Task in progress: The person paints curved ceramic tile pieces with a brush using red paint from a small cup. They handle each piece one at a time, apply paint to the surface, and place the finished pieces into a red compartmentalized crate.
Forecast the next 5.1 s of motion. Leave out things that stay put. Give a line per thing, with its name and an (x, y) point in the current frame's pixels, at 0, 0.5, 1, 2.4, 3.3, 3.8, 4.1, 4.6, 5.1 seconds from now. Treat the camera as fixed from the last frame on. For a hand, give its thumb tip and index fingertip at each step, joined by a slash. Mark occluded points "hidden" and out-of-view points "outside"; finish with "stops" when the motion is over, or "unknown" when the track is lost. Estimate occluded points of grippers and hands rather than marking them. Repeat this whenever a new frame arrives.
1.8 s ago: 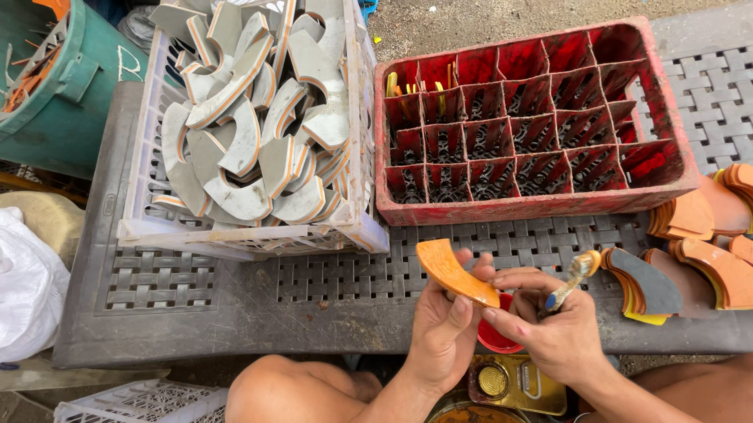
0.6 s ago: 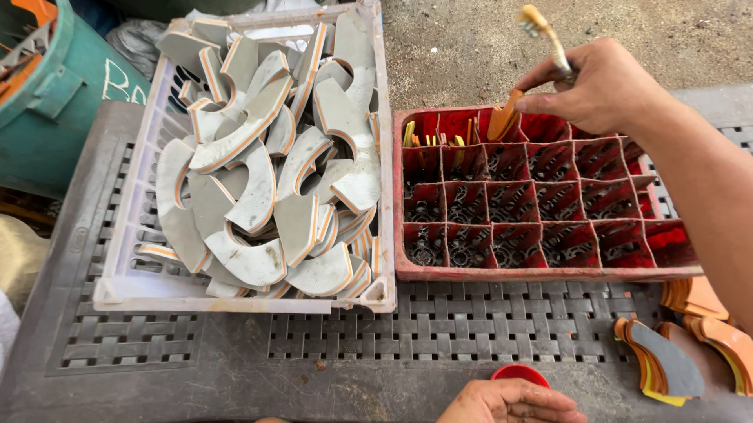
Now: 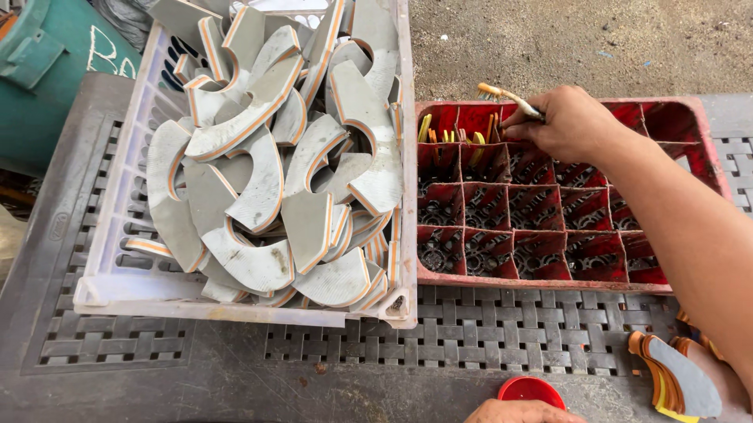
toothbrush with blue and white handle: (515, 101) (626, 78) (670, 347) (694, 355) (654, 372) (557, 421) outside outside outside
curved orange tile piece: (494, 125) (516, 136) stops
curved orange and dark gray tile pair: (685, 376) (685, 376) (686, 375) (563, 381) (576, 409) (495, 378) (510, 381) (501, 377) (510, 383)
right hand: (515, 135)/(511, 128) (569, 134)/(574, 127) (678, 382)/(708, 374) (605, 369)/(599, 355) (601, 397)/(577, 338) outside outside outside outside

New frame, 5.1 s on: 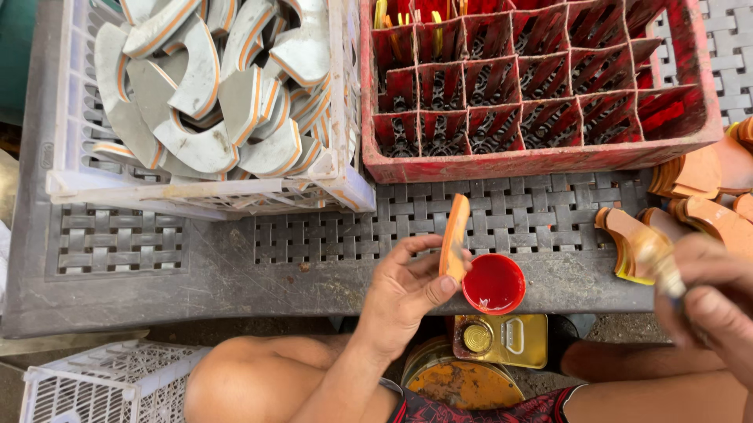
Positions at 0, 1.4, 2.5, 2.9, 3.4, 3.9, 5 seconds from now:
toothbrush with blue and white handle: (668, 280) (501, 289) (512, 277) (530, 251) (523, 245) (500, 270) (574, 292)
curved orange and dark gray tile pair: (454, 241) (470, 263) (474, 245) (482, 256) (471, 252) (471, 245) (478, 270)
left hand: (453, 281)/(446, 244) (449, 301)/(461, 258) (463, 287)/(447, 234) (460, 292)/(459, 246) (464, 292)/(436, 234) (466, 292)/(430, 232) (478, 293)/(495, 263)
right hand: (653, 295)/(630, 284) (535, 284)/(535, 270) (547, 278)/(543, 263) (565, 267)/(562, 247) (549, 262)/(551, 246) (538, 277)/(530, 260) (503, 315)/(540, 291)

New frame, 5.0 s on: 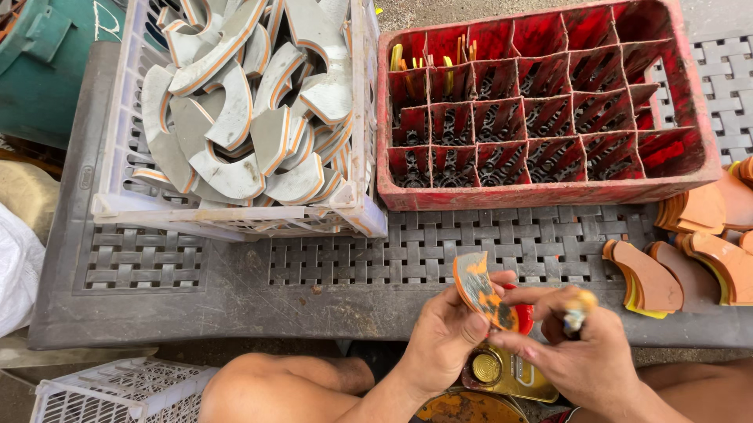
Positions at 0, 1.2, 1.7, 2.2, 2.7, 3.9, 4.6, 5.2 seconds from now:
toothbrush with blue and white handle: (574, 317) (541, 371) (562, 292) (528, 282) (516, 309) (507, 311) (530, 273) (528, 273)
curved orange and dark gray tile pair: (480, 294) (426, 267) (482, 304) (486, 315) (470, 307) (475, 301) (479, 269) (487, 279)
left hand: (480, 316)/(496, 288) (428, 281)/(446, 267) (466, 312)/(499, 312) (467, 329)/(502, 323) (457, 323)/(489, 310) (460, 320)/(488, 311) (459, 299)/(451, 265) (465, 305)/(459, 274)
right hand: (506, 338)/(541, 316) (582, 382)/(578, 376) (586, 324)/(579, 310) (548, 303)/(547, 285) (547, 306)/(546, 285) (530, 311)/(530, 294) (559, 295)/(560, 276) (553, 293)/(556, 276)

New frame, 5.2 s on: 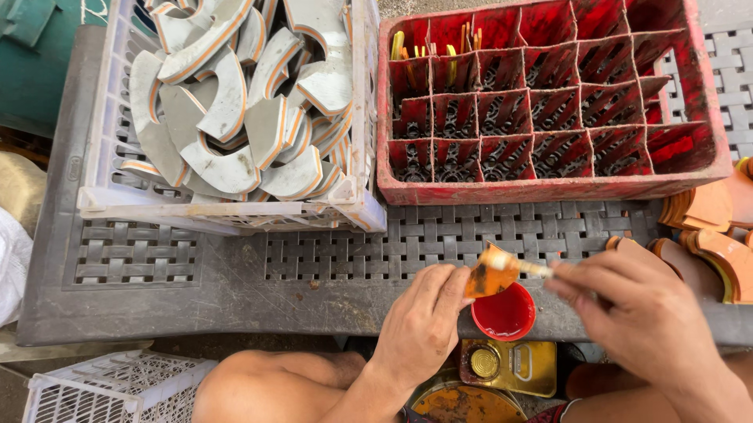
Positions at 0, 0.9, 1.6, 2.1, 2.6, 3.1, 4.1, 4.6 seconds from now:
toothbrush with blue and white handle: (532, 268) (547, 241) (544, 237) (561, 293) (590, 294) outside outside (486, 20)
curved orange and dark gray tile pair: (491, 274) (469, 258) (473, 265) (456, 263) (466, 271) (525, 20) (505, 33) (503, 37)
left hand: (467, 300)/(463, 269) (455, 289)/(442, 259) (454, 294)/(444, 264) (448, 280)/(472, 263) (460, 284)/(485, 258) (533, 316)/(540, 303) (512, 310)/(518, 305) (511, 313)/(516, 306)
right hand: (557, 289)/(561, 272) (562, 276)/(563, 255) (577, 256)/(581, 245) (496, 307)/(523, 278) (500, 297)/(508, 269) (558, 27)/(560, 6) (501, 39)/(509, 22) (515, 40)/(509, 21)

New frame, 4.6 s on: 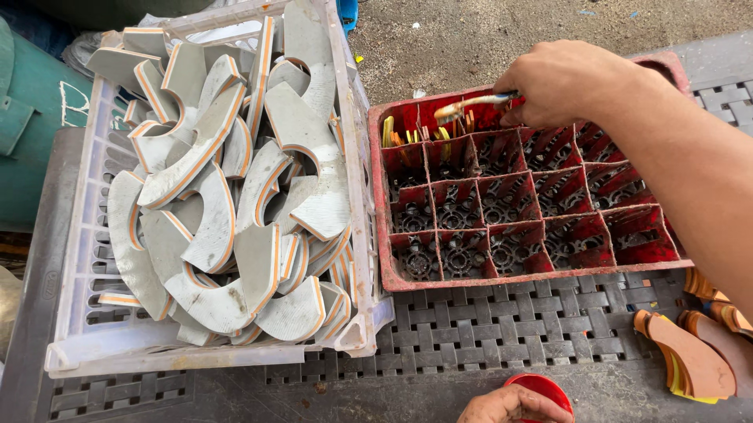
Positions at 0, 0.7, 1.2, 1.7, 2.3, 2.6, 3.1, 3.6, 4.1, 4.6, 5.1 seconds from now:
toothbrush with blue and white handle: (480, 101) (466, 80) (617, 24) (640, 330) outside (659, 338) (608, 322) (643, 328) (585, 392) outside outside
curved orange tile pair: (694, 356) (694, 356) (694, 356) (664, 331) (635, 407) (555, 368) (532, 336) (560, 362) (458, 357) (489, 365) (495, 369)
left hand: (545, 416)/(548, 405) (538, 409)/(550, 405) outside outside outside (560, 413)/(555, 398) (541, 377)/(528, 358) outside/(547, 402) (473, 420)/(456, 391) outside/(487, 400) outside/(489, 381)
right hand: (513, 121)/(505, 101) (500, 108)/(507, 88) (580, 93)/(602, 80) (667, 355)/(670, 332) (664, 408)/(651, 354) (591, 378)/(577, 340) (570, 350)/(551, 314) (582, 362)/(563, 308) (625, 421)/(617, 390) outside outside

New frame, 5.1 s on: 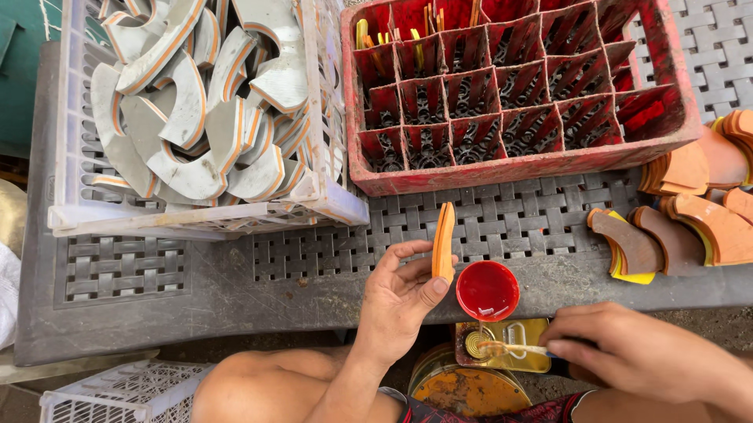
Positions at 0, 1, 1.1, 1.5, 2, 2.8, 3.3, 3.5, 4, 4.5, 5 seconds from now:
toothbrush with blue and white handle: (524, 349) (496, 274) (525, 222) (526, 208) (564, 199) (500, 275) (541, 205) (528, 231) (518, 234) (497, 269) (517, 301)
curved orange tile pair: (444, 244) (464, 263) (464, 267) (461, 264) (469, 252) (469, 246) (472, 248) (476, 255) (468, 250) (465, 247) (475, 292)
left hand: (443, 280)/(434, 249) (443, 294)/(464, 251) (441, 299)/(464, 253) (439, 300)/(462, 256) (471, 300)/(457, 243) (465, 280)/(439, 231) (463, 286)/(449, 239) (464, 287)/(453, 241) (468, 286)/(436, 233) (466, 286)/(430, 231) (452, 311)/(464, 236)
right hand: (564, 347)/(557, 342) (528, 280)/(512, 255) (540, 251)/(531, 225) (546, 251)/(533, 222) (583, 222)/(582, 194) (543, 276)/(520, 249) (570, 245)/(558, 220) (565, 246)/(556, 221) (547, 257)/(536, 238) (545, 271)/(526, 253) (529, 307)/(520, 278)

